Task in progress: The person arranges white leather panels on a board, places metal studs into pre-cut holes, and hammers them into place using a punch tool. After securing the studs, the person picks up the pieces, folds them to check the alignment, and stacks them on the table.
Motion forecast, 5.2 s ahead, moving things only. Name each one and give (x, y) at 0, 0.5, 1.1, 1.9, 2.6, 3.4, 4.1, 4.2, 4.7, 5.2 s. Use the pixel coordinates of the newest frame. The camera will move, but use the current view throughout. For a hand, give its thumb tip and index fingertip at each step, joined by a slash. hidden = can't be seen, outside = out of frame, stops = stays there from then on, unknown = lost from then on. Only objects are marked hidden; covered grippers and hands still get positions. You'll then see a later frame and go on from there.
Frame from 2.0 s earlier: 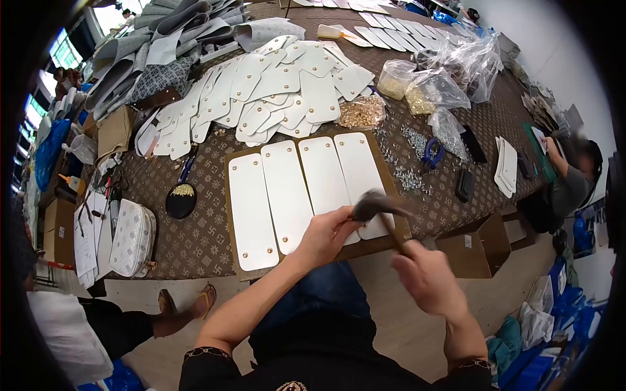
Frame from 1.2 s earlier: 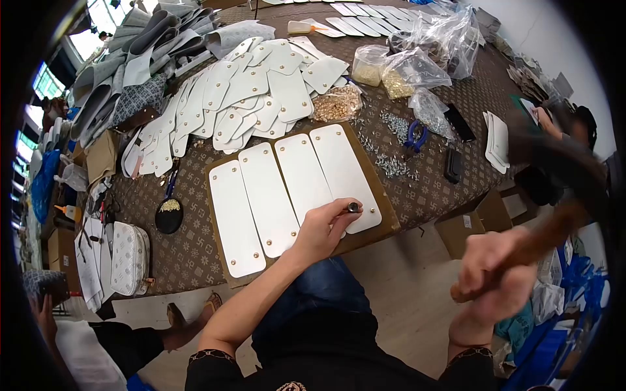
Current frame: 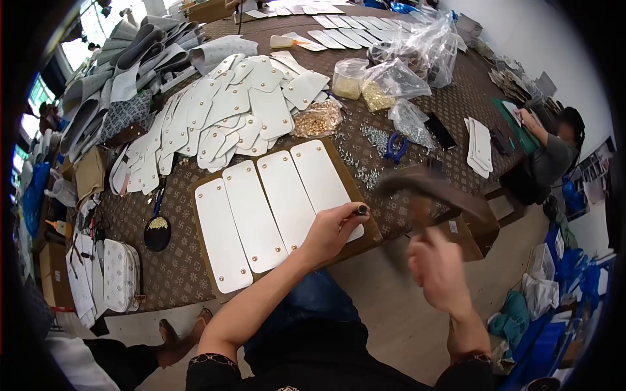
claw hammer with wooden handle: (423, 217) (386, 217) (230, 214) (196, 187) (231, 168) (266, 190) (272, 176) (281, 179) (309, 87) (299, 171)
metal punch tool: (360, 211) (322, 203) (187, 185) (190, 190) (211, 175) (221, 162) (226, 159) (233, 154) (249, 153) (255, 148)
left hand: (361, 218)/(366, 210) (326, 211)/(326, 196) (186, 186)/(187, 178) (194, 193)/(194, 185) (212, 180)/(214, 174) (222, 165)/(225, 160) (229, 163)/(233, 157) (234, 157)/(238, 152) (248, 159)/(252, 154) (256, 151)/(260, 147)
right hand: (417, 244)/(416, 255) (378, 237)/(369, 246) (224, 235)/(226, 238) (196, 205)/(211, 206) (227, 189)/(234, 206) (261, 207)/(265, 222) (265, 192)/(270, 209) (275, 194)/(277, 212) (261, 122)/(261, 145) (292, 184)/(296, 203)

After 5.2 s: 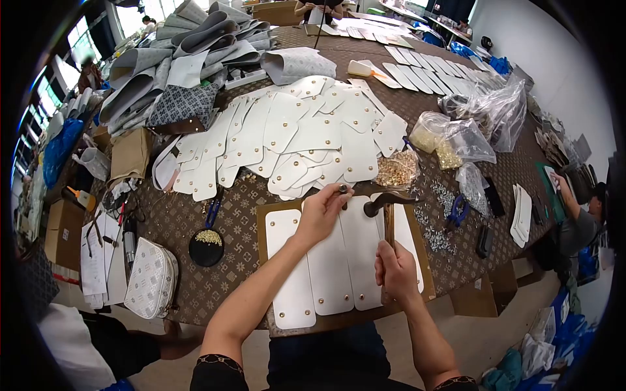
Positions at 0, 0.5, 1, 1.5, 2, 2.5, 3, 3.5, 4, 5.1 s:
claw hammer with wooden handle: (389, 230) (405, 188) (405, 232) (459, 189) (417, 226) (518, 196) (428, 224) (507, 190) (441, 243) (331, 302)
metal punch tool: (343, 192) (350, 195) (370, 189) (374, 192) (382, 186) (386, 189) (400, 183) (406, 187) (401, 179) (273, 312)
left hand: (344, 196)/(349, 191) (349, 201)/(352, 195) (370, 194)/(374, 188) (374, 197)/(377, 192) (385, 192)/(386, 187) (387, 196)/(387, 193) (405, 189)/(403, 185) (408, 193)/(407, 192) (405, 187)/(400, 182) (278, 316)/(279, 307)
right hand: (382, 242)/(379, 259) (388, 215)/(388, 230) (398, 242)/(387, 255) (432, 210)/(423, 220) (411, 234)/(404, 251) (490, 210)/(465, 221) (422, 233)/(413, 249) (492, 212)/(474, 224) (430, 258)/(419, 273) (325, 324)/(329, 328)

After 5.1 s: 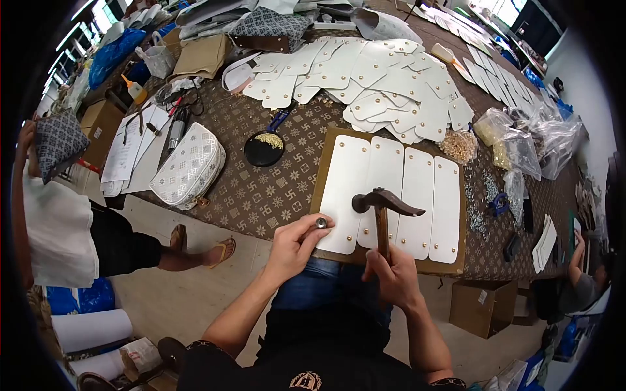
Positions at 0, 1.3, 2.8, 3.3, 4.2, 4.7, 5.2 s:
claw hammer with wooden handle: (382, 230) (476, 280) (468, 253) (478, 258) (484, 269) (574, 319) (505, 274)
metal punch tool: (321, 224) (355, 232) (402, 228) (406, 227) (419, 232) (440, 238) (450, 237)
left hand: (324, 230)/(328, 220) (354, 239)/(361, 229) (398, 235)/(406, 227) (404, 237)/(410, 227) (417, 241)/(422, 232) (437, 244)/(442, 238) (450, 246)/(456, 238)
right hand: (370, 251)/(369, 259) (408, 300)/(418, 304) (452, 281)/(442, 292) (449, 279)/(442, 292) (459, 292)/(449, 302) (532, 331)/(524, 329) (483, 292)/(468, 299)

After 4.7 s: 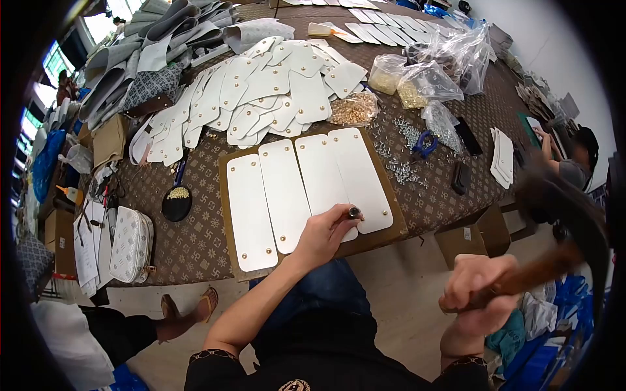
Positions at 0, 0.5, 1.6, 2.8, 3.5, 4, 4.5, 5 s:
claw hammer with wooden handle: (543, 266) (425, 228) (451, 222) (442, 180) stops
metal punch tool: (353, 213) (363, 208) (394, 197) (269, 193) (232, 219) (223, 213) (211, 207) (212, 215)
white studded leather panel: (250, 212) (250, 212) (250, 212) (250, 212) (242, 204) (225, 194) (192, 159) (192, 159)
white studded leather panel: (360, 179) (360, 179) (360, 179) (360, 179) (360, 178) (335, 182) (294, 206) (286, 227)
left hand: (353, 221)/(356, 213) (368, 216)/(371, 206) (394, 204)/(397, 198) (276, 198)/(280, 187) (254, 231)/(225, 213) (248, 217)/(232, 198) (236, 200)/(229, 188) (232, 203)/(227, 194)
right hand: (488, 287)/(474, 288) (419, 252)/(410, 264) (445, 247)/(434, 259) (439, 194)/(452, 196) (361, 200)/(383, 182) (365, 196)/(345, 194) (338, 219)/(314, 221) (302, 243)/(296, 235)

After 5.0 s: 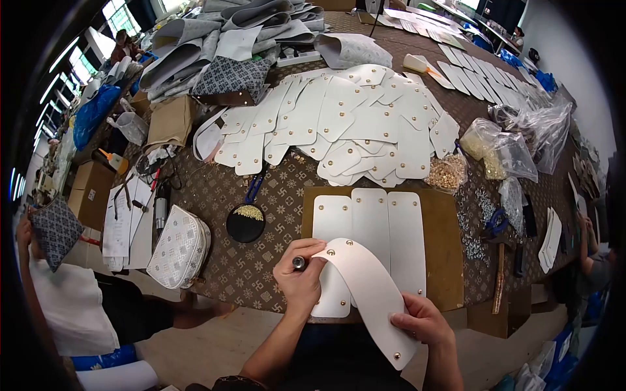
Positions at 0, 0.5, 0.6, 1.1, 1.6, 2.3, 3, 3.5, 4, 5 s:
metal punch tool: (299, 263) (299, 256) (300, 256) (301, 250) (290, 246) (275, 239) (289, 255) (289, 258) (292, 255) (308, 280)
white studded leather panel: (407, 244) (407, 244) (407, 244) (407, 244) (407, 244) (407, 244) (407, 244) (407, 244) (407, 244) (398, 253)
white studded leather panel: (372, 290) (364, 291) (362, 291) (357, 302) (342, 311) (360, 276) (392, 261) (398, 260) (408, 257) (418, 236)
left hand: (324, 254)/(323, 246) (319, 245)/(321, 249) (322, 245)/(323, 248) (329, 249)/(321, 249) (334, 260)/(321, 255) (312, 231)/(299, 236) (325, 251)/(311, 257) (325, 254)/(311, 258) (325, 248)/(315, 245) (332, 287)/(312, 256)
right hand: (390, 315)/(380, 301) (386, 318)/(378, 303) (384, 321)/(375, 304) (380, 338)/(369, 320) (353, 343)/(344, 325) (407, 308)/(399, 268) (440, 289)/(428, 252) (445, 285)/(432, 254) (447, 291)/(436, 259) (412, 282)/(427, 261)

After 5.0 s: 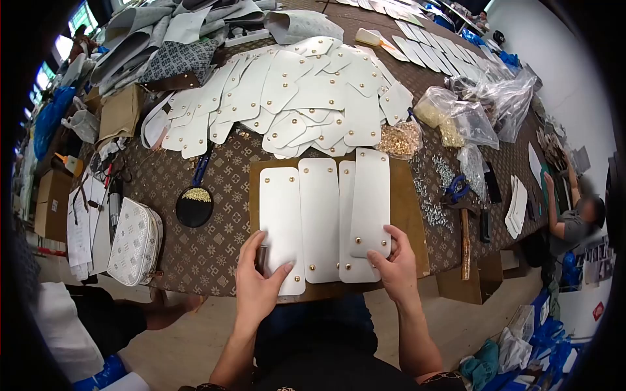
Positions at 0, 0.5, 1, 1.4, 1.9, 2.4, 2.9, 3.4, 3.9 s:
metal punch tool: (260, 259) (249, 255) (248, 267) (246, 250) (286, 248) (328, 244) (368, 239) (276, 209) (186, 113)
white studded leather panel: (282, 230) (280, 230) (280, 230) (283, 230) (267, 235) (338, 229) (532, 200) (521, 207) (521, 211)
white studded leather panel: (320, 219) (320, 219) (320, 219) (324, 221) (332, 226) (334, 226) (533, 200) (521, 207) (521, 211)
white studded leather panel: (352, 223) (379, 214) (338, 224) (339, 216) (350, 225) (353, 230) (533, 200) (521, 207) (521, 211)
white studded leather panel: (371, 202) (388, 200) (357, 200) (354, 197) (363, 210) (361, 230) (533, 198) (522, 206) (522, 210)
white studded leather panel: hidden hidden hidden hidden hidden hidden hidden (326, 80) (270, 81)
white studded leather panel: hidden hidden hidden hidden hidden hidden hidden (252, 77) (207, 96)
left hand: (287, 264)/(262, 233) (278, 259)/(256, 234) (276, 269)/(260, 246) (268, 253)/(258, 234) (276, 257)/(272, 243) (335, 248)/(331, 231) (385, 238)/(378, 224) (294, 199)/(283, 188) (198, 108)/(188, 111)
right hand: (371, 252)/(385, 229) (409, 238)/(402, 217) (365, 254)/(374, 226) (351, 248)/(361, 221) (371, 255)/(376, 227) (360, 268)/(371, 231) (535, 210)/(535, 202) (518, 184)/(524, 178) (255, 72)/(271, 60)

